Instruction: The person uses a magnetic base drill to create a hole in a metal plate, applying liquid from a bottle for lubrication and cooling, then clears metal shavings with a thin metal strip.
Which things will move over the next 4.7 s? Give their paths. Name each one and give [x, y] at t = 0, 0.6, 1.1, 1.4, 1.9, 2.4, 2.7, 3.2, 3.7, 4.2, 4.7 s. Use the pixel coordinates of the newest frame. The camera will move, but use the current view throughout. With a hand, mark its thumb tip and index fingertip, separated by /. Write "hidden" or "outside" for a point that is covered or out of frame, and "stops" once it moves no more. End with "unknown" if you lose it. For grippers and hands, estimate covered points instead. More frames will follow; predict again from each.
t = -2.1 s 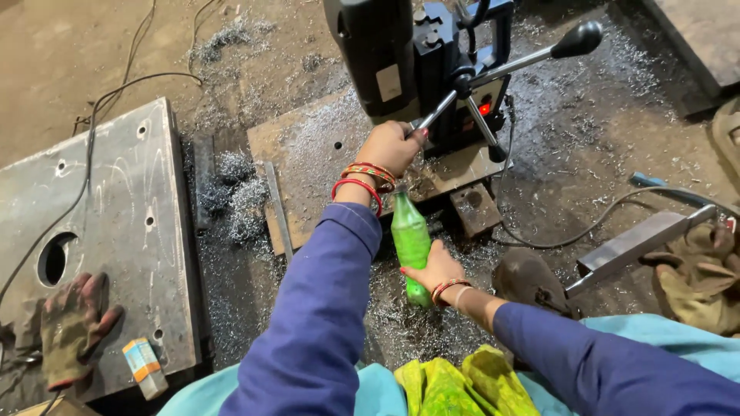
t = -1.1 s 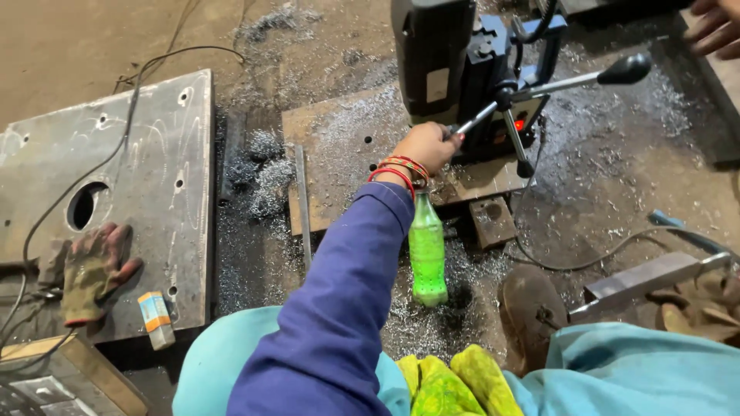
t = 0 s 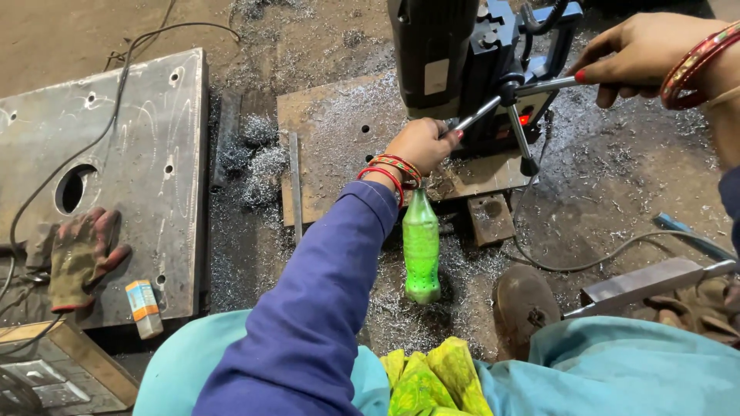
right hand: [583, 75]/[581, 75] [583, 74]/[585, 69] [585, 74]/[587, 68] [584, 72]/[589, 67] [581, 74]/[591, 71] [580, 74]/[594, 75] stops

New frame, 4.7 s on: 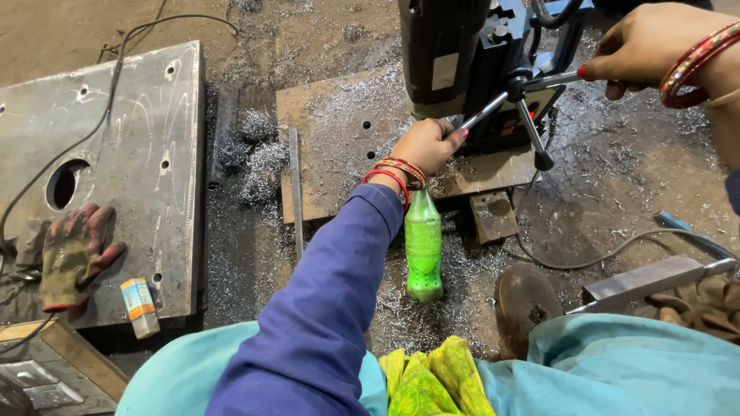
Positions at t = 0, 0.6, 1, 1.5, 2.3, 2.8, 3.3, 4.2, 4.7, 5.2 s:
left hand: [463, 135]/[453, 148] [465, 135]/[454, 148] [465, 134]/[454, 148] [463, 135]/[453, 149] [437, 257]/[391, 249] [445, 260]/[415, 255] [445, 250]/[416, 247] [441, 253]/[410, 244] [441, 257]/[410, 251] [425, 228]/[400, 219]
right hand: [583, 72]/[607, 73] [585, 72]/[610, 73] [584, 72]/[611, 71] [584, 70]/[591, 58] [582, 64]/[593, 60] [581, 64]/[595, 56] [579, 63]/[596, 53] [580, 65]/[597, 56] [580, 67]/[598, 59] [588, 65]/[605, 59]

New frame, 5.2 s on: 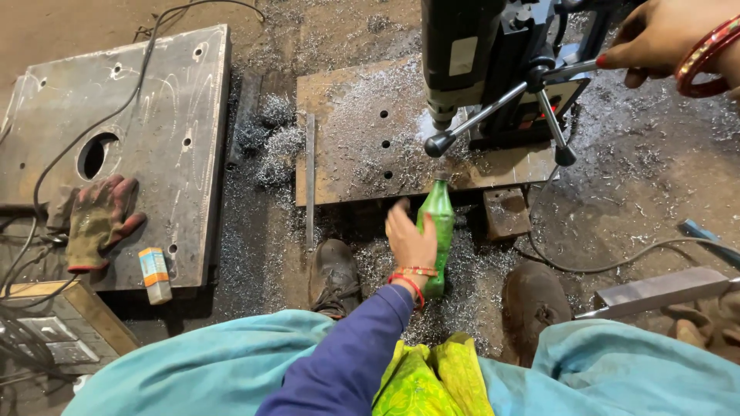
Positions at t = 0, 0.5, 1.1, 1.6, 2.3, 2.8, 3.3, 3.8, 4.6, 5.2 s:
left hand: [429, 216]/[405, 206] [466, 142]/[445, 144] [468, 142]/[449, 147] [474, 140]/[460, 145] [471, 138]/[457, 148] stops
right hand: [603, 61]/[622, 56] [614, 33]/[607, 64] [554, 124]/[537, 155] [556, 121]/[549, 153] [556, 121]/[554, 155] [554, 120]/[556, 155] [555, 120]/[556, 156] [555, 118]/[559, 154] stops

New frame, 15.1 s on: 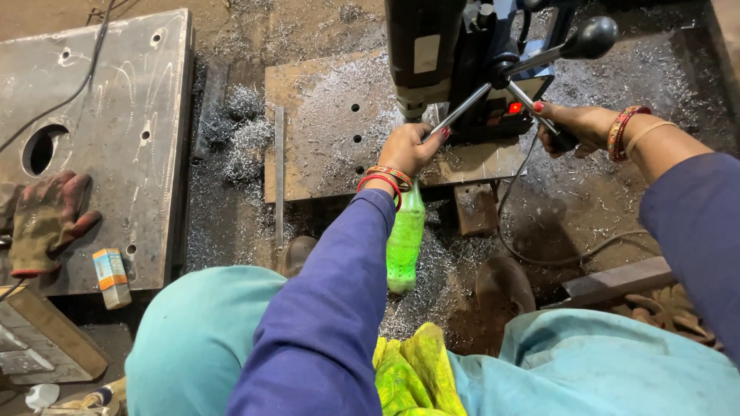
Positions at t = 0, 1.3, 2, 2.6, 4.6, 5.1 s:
three-spoke drill feed handle: [498, 75] [499, 75] [498, 75] [498, 74] [476, 128] [469, 130]
left hand: [445, 133]/[436, 142] [446, 132]/[433, 146] [447, 132]/[431, 150] [449, 134]/[435, 144] [458, 155]/[451, 157] [455, 157]/[448, 157]

